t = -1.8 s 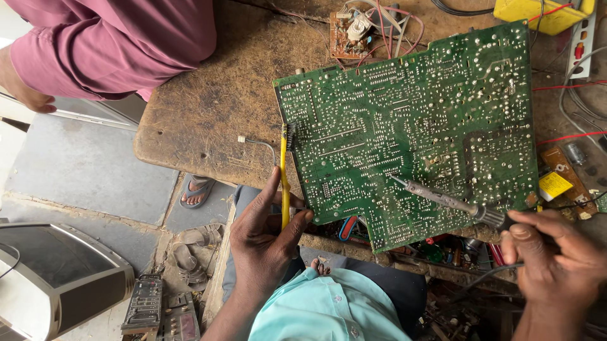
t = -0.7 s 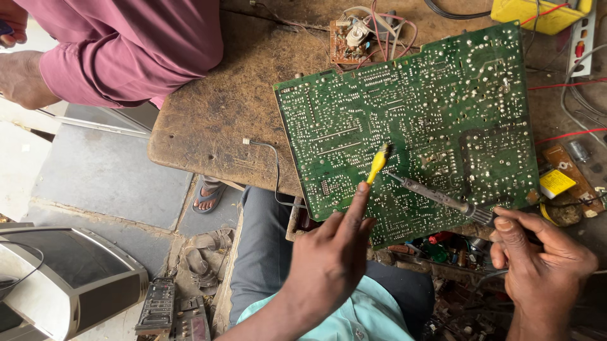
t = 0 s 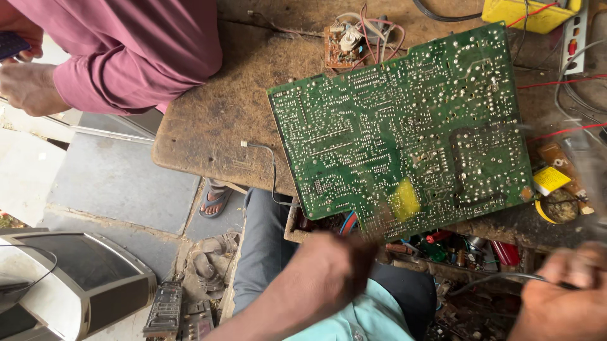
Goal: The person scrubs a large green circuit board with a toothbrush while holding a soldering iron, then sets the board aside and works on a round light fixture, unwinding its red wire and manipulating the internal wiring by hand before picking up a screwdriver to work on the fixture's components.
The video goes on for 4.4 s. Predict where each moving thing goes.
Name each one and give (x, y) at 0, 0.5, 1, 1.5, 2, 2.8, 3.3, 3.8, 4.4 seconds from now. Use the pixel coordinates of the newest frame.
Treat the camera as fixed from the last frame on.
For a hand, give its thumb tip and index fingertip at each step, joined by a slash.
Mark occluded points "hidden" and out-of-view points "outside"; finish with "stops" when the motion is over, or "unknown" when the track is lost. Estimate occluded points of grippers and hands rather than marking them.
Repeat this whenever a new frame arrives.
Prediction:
yellow toothbrush: (383, 225) (369, 241) (282, 188) (282, 186) (282, 187) (358, 188) (357, 194) (284, 181) (275, 183)
soldering iron: (588, 194) (472, 215) (455, 220) (451, 221) (439, 227) (431, 225) (519, 219) (451, 217) (451, 216)
left hand: (372, 262)/(389, 216) (357, 271)/(367, 252) (305, 215)/(275, 172) (304, 216)/(275, 173) (304, 216)/(277, 174) (347, 242)/(350, 191) (350, 246)/(361, 194) (302, 219)/(285, 178) (296, 215)/(269, 173)
right hand: outside/(590, 253) (521, 233)/(510, 234) (496, 234)/(486, 236) (487, 236)/(478, 237) (467, 247)/(470, 241) (455, 246)/(460, 237) (553, 275)/(539, 270) (492, 238)/(481, 240) (489, 234)/(480, 236)

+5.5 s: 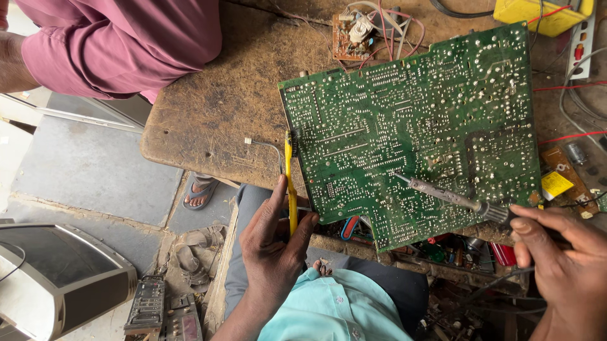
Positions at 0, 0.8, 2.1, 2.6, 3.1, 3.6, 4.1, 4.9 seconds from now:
yellow toothbrush: (290, 187) (352, 192) (400, 282) (287, 188) (289, 187) (293, 186) (375, 186) (377, 190)
soldering iron: (476, 207) (470, 207) (483, 218) (469, 222) (463, 220) (464, 222) (455, 220) (516, 224)
left hand: (313, 217)/(285, 174) (354, 236)/(346, 190) (380, 300)/(402, 272) (306, 220)/(279, 176) (308, 218)/(282, 174) (311, 216)/(287, 177) (367, 237)/(367, 189) (365, 259)/(389, 217)
right hand: (516, 217)/(519, 207) (506, 221)/(512, 206) (532, 241)/(525, 239) (509, 241)/(501, 241) (503, 239)/(494, 237) (496, 239)/(500, 228) (488, 236)/(488, 228) (555, 257)/(535, 261)

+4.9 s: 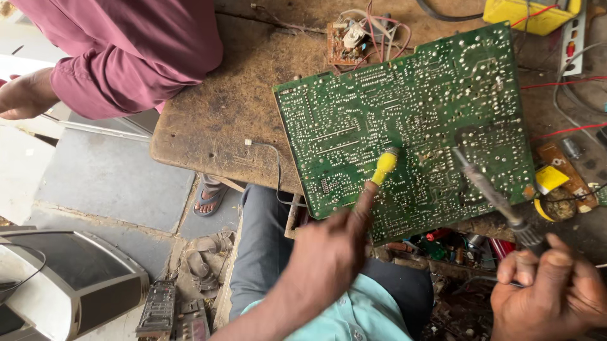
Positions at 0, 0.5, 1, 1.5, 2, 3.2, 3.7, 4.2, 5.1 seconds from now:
yellow toothbrush: (374, 187) (280, 181) (283, 180) (283, 179) (284, 179) (284, 178) (334, 186) (371, 184) (391, 274)
soldering iron: (512, 218) (465, 222) (462, 223) (464, 222) (466, 217) (473, 198) (465, 200) (455, 204) (480, 208)
left hand: (363, 254)/(385, 213) (305, 215)/(275, 171) (306, 215)/(275, 168) (305, 214)/(275, 169) (306, 215)/(276, 169) (306, 211)/(278, 167) (339, 228)/(328, 185) (358, 239)/(362, 187) (375, 293)/(388, 255)
right hand: (552, 250)/(532, 254) (504, 237)/(493, 240) (503, 237)/(492, 238) (504, 236)/(493, 237) (504, 232)/(500, 226) (509, 206)/(516, 194) (497, 211)/(499, 199) (486, 214)/(489, 204) (525, 230)/(515, 228)

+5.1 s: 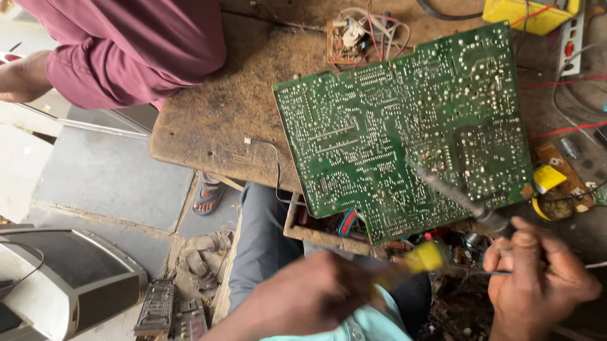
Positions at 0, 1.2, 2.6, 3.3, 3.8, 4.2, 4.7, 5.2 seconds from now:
yellow toothbrush: (389, 275) (282, 181) (385, 268) (286, 180) (287, 182) (289, 183) (368, 183) (375, 188)
soldering iron: (477, 209) (458, 218) (487, 216) (460, 217) (468, 214) (472, 201) (461, 207) (461, 211)
left hand: (373, 293)/(386, 256) (305, 214)/(274, 170) (361, 281)/(369, 268) (308, 210)/(285, 170) (310, 210)/(285, 171) (310, 208)/(284, 172) (366, 230)/(361, 181) (359, 251)/(366, 195)
right hand: (521, 231)/(511, 230) (489, 231)/(489, 226) (529, 241)/(512, 242) (501, 233)/(491, 232) (503, 229)/(508, 218) (510, 211)/(513, 201) (497, 217)/(497, 210) (511, 228)/(507, 223)

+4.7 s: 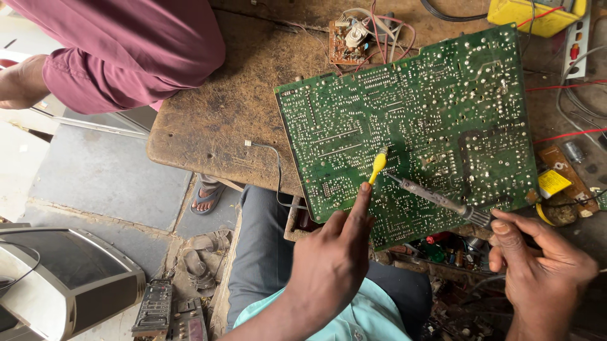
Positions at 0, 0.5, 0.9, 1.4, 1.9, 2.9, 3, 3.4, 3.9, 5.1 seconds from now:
yellow toothbrush: (369, 186) (375, 190) (386, 213) (301, 185) (310, 189) (314, 189) (317, 188) (373, 188) (386, 224) (292, 186)
soldering iron: (462, 210) (462, 213) (555, 219) (467, 223) (463, 221) (465, 221) (464, 220) (459, 220) (583, 223) (466, 222)
left hand: (366, 233)/(362, 184) (359, 254)/(366, 197) (373, 258)/(397, 216) (308, 217)/(296, 178) (317, 218)/(305, 179) (322, 221)/(311, 181) (326, 223)/(315, 182) (370, 233)/(365, 188) (376, 264)/(402, 214) (313, 217)/(285, 172)
right hand: (498, 221)/(498, 213) (512, 232)/(508, 226) (597, 261)/(588, 250) (510, 241)/(499, 238) (504, 239)/(495, 235) (499, 236)/(501, 227) (499, 233)/(501, 225) (492, 234)/(489, 229) (606, 274)/(588, 268) (506, 237)/(496, 237)

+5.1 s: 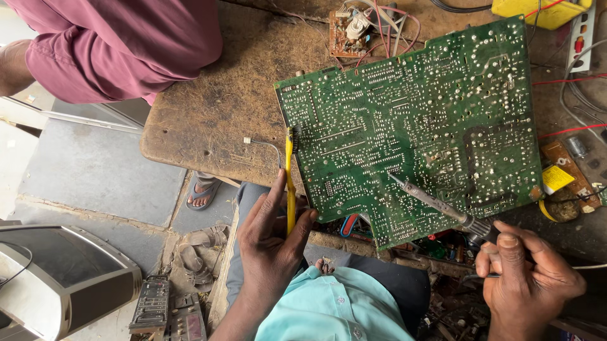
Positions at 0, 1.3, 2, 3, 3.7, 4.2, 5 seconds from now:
yellow toothbrush: (290, 184) (291, 182) (353, 189) (360, 188) (361, 189) (373, 188) (378, 206)
soldering iron: (463, 218) (476, 195) (473, 197) (473, 203) (470, 209) (469, 205) (514, 209)
left hand: (311, 215)/(283, 170) (313, 213)/(287, 169) (355, 231)/(348, 187) (362, 231)/(356, 185) (364, 233)/(355, 186) (369, 239)/(366, 188) (369, 258)/(389, 207)
right hand: (503, 233)/(492, 232) (527, 197)/(524, 189) (517, 205)/(523, 194) (520, 210)/(521, 201) (512, 222)/(520, 209) (508, 213)/(511, 203) (568, 238)/(553, 233)

